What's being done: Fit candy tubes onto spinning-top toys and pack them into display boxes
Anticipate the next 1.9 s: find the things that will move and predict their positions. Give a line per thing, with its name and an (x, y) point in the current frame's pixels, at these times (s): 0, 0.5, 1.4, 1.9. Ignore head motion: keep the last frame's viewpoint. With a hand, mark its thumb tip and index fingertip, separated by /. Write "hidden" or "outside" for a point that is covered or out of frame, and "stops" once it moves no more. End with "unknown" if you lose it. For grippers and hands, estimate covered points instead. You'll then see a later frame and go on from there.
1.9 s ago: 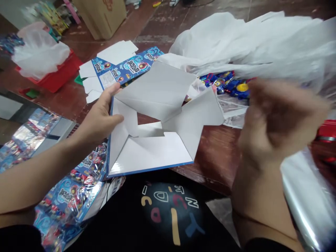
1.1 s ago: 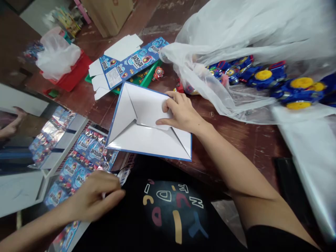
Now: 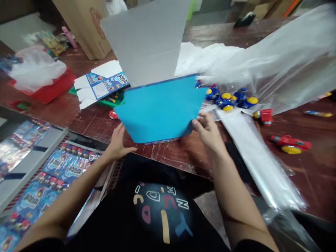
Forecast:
left hand: (138, 143)/(129, 126) (142, 128)/(143, 122) (145, 94)/(142, 93) (139, 93)/(144, 91)
right hand: (192, 121)/(192, 111) (173, 123)/(171, 122) (168, 122)/(174, 116) (172, 124)/(178, 116)

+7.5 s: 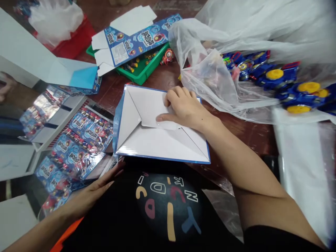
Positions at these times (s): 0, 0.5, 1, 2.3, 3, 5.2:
blue cardboard display box: (160, 126) (153, 126) (172, 67) (179, 108) (179, 97) (55, 62)
blue cardboard display box: (134, 41) (134, 41) (134, 41) (134, 41) (134, 41) (107, 8)
left hand: (114, 181)/(120, 163) (93, 158)/(127, 131) (133, 139)/(135, 123) (162, 125)/(161, 110) (177, 71)/(172, 70) (10, 59)/(16, 62)
right hand: (157, 121)/(166, 108) (160, 129)/(175, 113) unknown

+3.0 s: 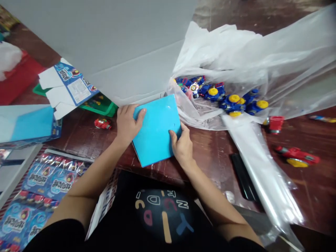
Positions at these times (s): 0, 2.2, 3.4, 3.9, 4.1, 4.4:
blue cardboard display box: (153, 122) outside (21, 121) stops
blue cardboard display box: (71, 85) (61, 60) (175, 34) (161, 158) (166, 168) (173, 163)
left hand: (146, 110)/(141, 106) outside unknown
right hand: (171, 131)/(180, 122) (67, 77)/(70, 76) outside (167, 158)/(163, 153) (149, 169)/(146, 166) (192, 157)/(181, 148)

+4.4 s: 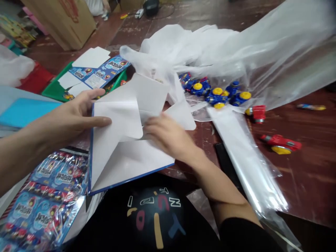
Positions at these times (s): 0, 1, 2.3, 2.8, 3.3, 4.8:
blue cardboard display box: (136, 137) (123, 137) (163, 97) (147, 105) (146, 103) (147, 119)
left hand: (114, 120)/(107, 94) (91, 225)/(95, 226) (150, 163)/(153, 145) (128, 122)/(113, 113) (131, 118)/(114, 97) (128, 90)/(131, 89)
right hand: (154, 133)/(149, 128) (132, 138)/(141, 125) (208, 115)/(219, 102) (174, 125)/(189, 113) (164, 112)/(163, 113) (128, 107)/(140, 103)

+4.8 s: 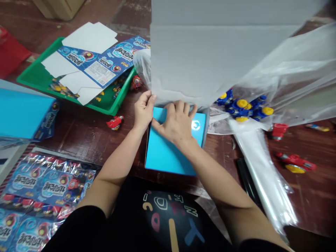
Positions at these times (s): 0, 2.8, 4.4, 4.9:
blue cardboard display box: (176, 133) outside (4, 101) (4, 101)
blue cardboard display box: (94, 63) hidden (186, 132) (201, 171)

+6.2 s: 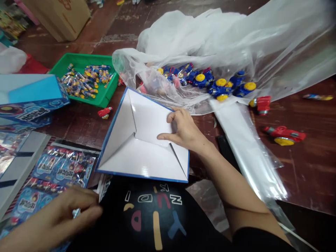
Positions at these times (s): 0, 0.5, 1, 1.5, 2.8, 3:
blue cardboard display box: (147, 140) (144, 143) (161, 117) (152, 105) (151, 110) (151, 113)
left hand: (92, 212)/(86, 228) (83, 173)/(115, 153) (120, 169)/(115, 138) (130, 134)/(115, 124) (135, 96)/(123, 88) (126, 84)/(131, 92)
right hand: (156, 140)/(166, 123) (161, 142)/(173, 131) unknown

